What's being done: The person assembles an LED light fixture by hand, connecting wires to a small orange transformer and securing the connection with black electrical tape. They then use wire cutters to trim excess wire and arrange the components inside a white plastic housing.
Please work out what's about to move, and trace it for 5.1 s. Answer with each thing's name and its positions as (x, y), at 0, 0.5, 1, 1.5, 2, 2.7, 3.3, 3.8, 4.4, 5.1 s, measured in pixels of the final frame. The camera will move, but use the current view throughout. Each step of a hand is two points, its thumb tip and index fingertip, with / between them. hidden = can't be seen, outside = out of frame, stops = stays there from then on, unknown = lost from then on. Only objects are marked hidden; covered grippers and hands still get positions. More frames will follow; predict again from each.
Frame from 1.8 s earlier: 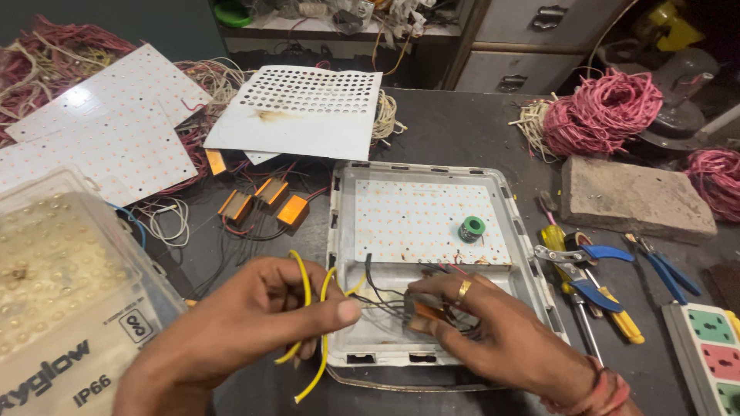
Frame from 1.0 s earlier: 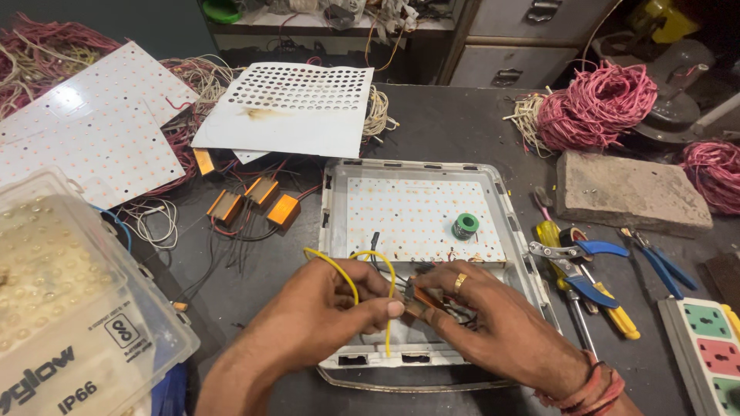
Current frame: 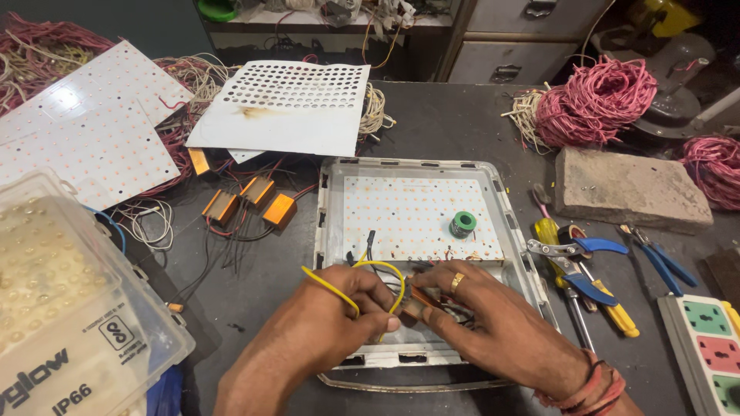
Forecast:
pair of yellow wires: (362, 284) (359, 285) (373, 288) (379, 290) (381, 292) (381, 290) (376, 285) (372, 294) (365, 297) (363, 300)
left hand: (392, 329)/(382, 317) (359, 327)/(333, 326) (371, 315)/(371, 305) (385, 330)/(370, 324) (385, 333)/(371, 328) (389, 336)/(379, 321) (383, 337)/(375, 328) (349, 325)/(310, 294) (346, 317)/(314, 277) (346, 322)/(316, 297)
right hand: (425, 319)/(417, 290) (421, 315)/(415, 289) (422, 318)/(418, 293) (423, 318)/(420, 293) (425, 318)/(423, 297) (444, 298)/(439, 269) (398, 324)/(393, 316) (387, 327)/(379, 321) (385, 323)/(382, 317) (375, 330)/(370, 330)

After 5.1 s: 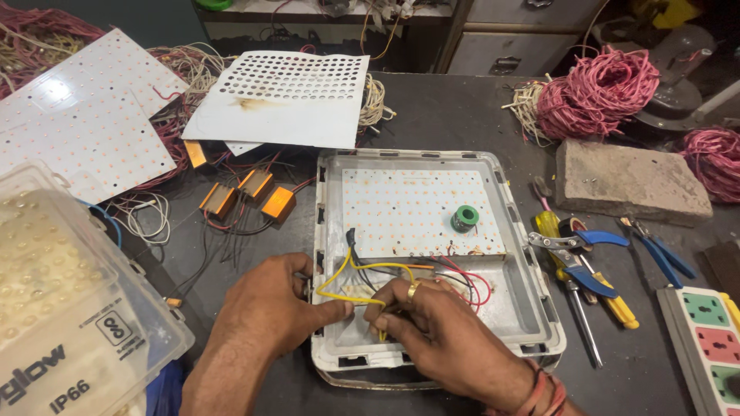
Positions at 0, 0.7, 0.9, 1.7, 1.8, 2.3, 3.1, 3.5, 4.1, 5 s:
pair of yellow wires: (365, 291) (371, 284) (368, 286) (364, 295) (366, 294) (367, 292) (371, 291) (381, 285) (379, 284) (376, 296)
left hand: (347, 313)/(317, 289) (345, 311)/(310, 282) (345, 316)/(311, 290) (346, 289)/(319, 287) (347, 289)/(318, 287) (345, 284)/(318, 278) (340, 256)/(324, 275) (344, 250)/(331, 273) (341, 255)/(331, 270) (343, 258)/(328, 274)
right hand: (377, 321)/(373, 322) (382, 318)/(378, 318) (384, 323)/(380, 323) (380, 329)/(384, 324) (381, 327)/(383, 324) (385, 329)/(381, 324) (403, 400)/(385, 314) (394, 385)/(393, 304) (390, 322)/(398, 320) (414, 397)/(418, 388)

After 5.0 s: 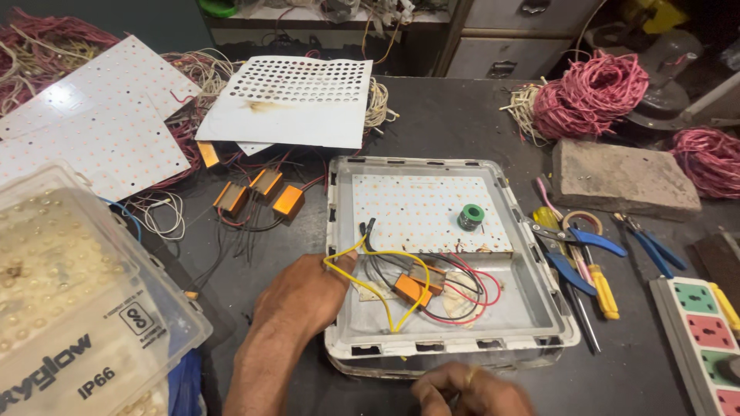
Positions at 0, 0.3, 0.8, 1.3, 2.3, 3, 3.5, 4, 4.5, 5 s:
white LED light housing: (438, 254) (435, 255) (439, 254) (444, 261) (452, 274) stops
pair of yellow wires: (383, 291) (386, 291) (392, 288) (398, 306) hidden (396, 333) (393, 336) stops
small orange transformer with grey face: (429, 277) (429, 277) (429, 277) (429, 277) (429, 277) (429, 277) (429, 277) (429, 277) (429, 277) (434, 296)
left hand: (351, 254)/(335, 271) (352, 254)/(337, 273) (346, 248)/(334, 273) (350, 248)/(337, 276) (357, 260)/(340, 286) stops
right hand: (420, 389)/(424, 381) (399, 361)/(389, 359) (402, 360)/(390, 372) (403, 383)/(397, 396) unknown

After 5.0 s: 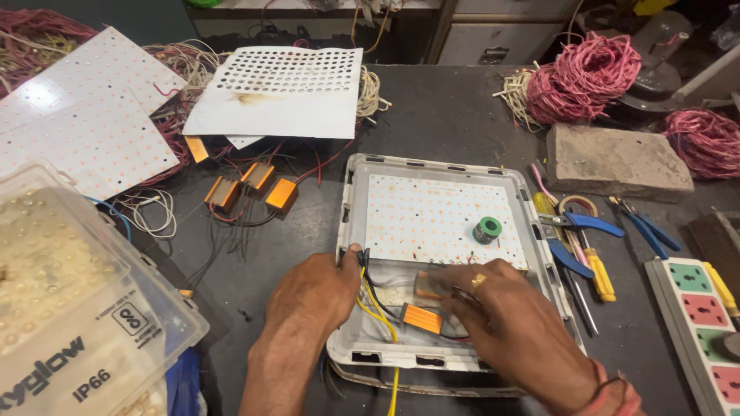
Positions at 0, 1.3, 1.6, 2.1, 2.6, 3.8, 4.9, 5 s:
white LED light housing: (449, 262) (443, 260) (447, 260) (447, 260) (447, 260) (453, 270) (472, 285) (482, 286)
pair of yellow wires: (391, 332) (391, 332) (391, 332) (388, 326) (389, 326) (392, 338) (413, 351) (413, 351)
small orange transformer: (422, 319) (420, 322) (422, 321) (420, 318) (423, 325) (423, 325) (445, 347) (449, 345)
small orange transformer with grey face: (432, 285) (424, 293) (427, 294) (426, 293) (431, 302) (431, 302) (450, 323) (454, 321)
left hand: (354, 249)/(337, 276) (351, 252)/(330, 259) (366, 265)/(351, 248) (377, 286)/(347, 276) (373, 277)/(347, 274) (380, 239)/(341, 211) (397, 243)/(342, 218) (396, 238)/(345, 227)
right hand: (451, 309)/(436, 275) (444, 328)/(425, 309) (440, 325)/(432, 305) (428, 344)/(427, 320) (420, 409)/(402, 387) (393, 407)/(395, 410) (462, 356)/(461, 322) (445, 356)/(446, 322)

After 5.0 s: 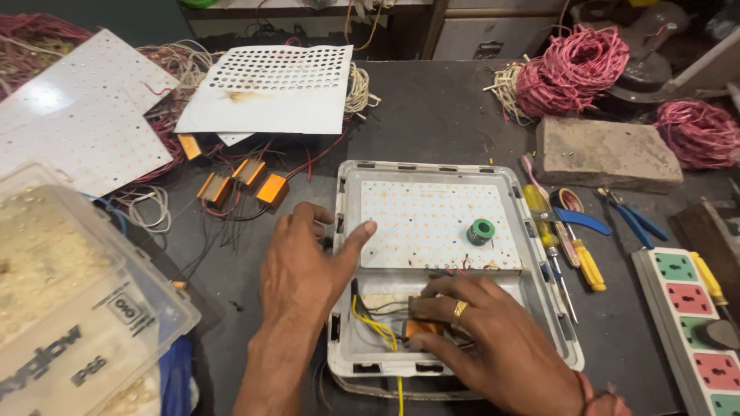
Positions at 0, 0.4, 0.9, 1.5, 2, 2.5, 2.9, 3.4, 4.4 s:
white LED light housing: (442, 268) (460, 286) stops
pair of yellow wires: (388, 337) (388, 337) (384, 338) (385, 339) (388, 345) (387, 347) (378, 331) (374, 333) (379, 337)
left hand: (372, 228)/(324, 219) (408, 387)/(367, 395) (383, 409)/(375, 394) (380, 412)/(372, 381) outside/(377, 390) (382, 408)/(376, 379) (382, 367)/(376, 379) (382, 376)/(374, 391) (385, 411)/(374, 411)
right hand: (419, 341)/(421, 309) (423, 313)/(417, 297) (425, 309)/(417, 296) (406, 347)/(395, 299) (412, 343)/(385, 306) (374, 329)/(382, 307) (366, 302)/(367, 284) (378, 306)/(371, 294) (365, 307)/(373, 304)

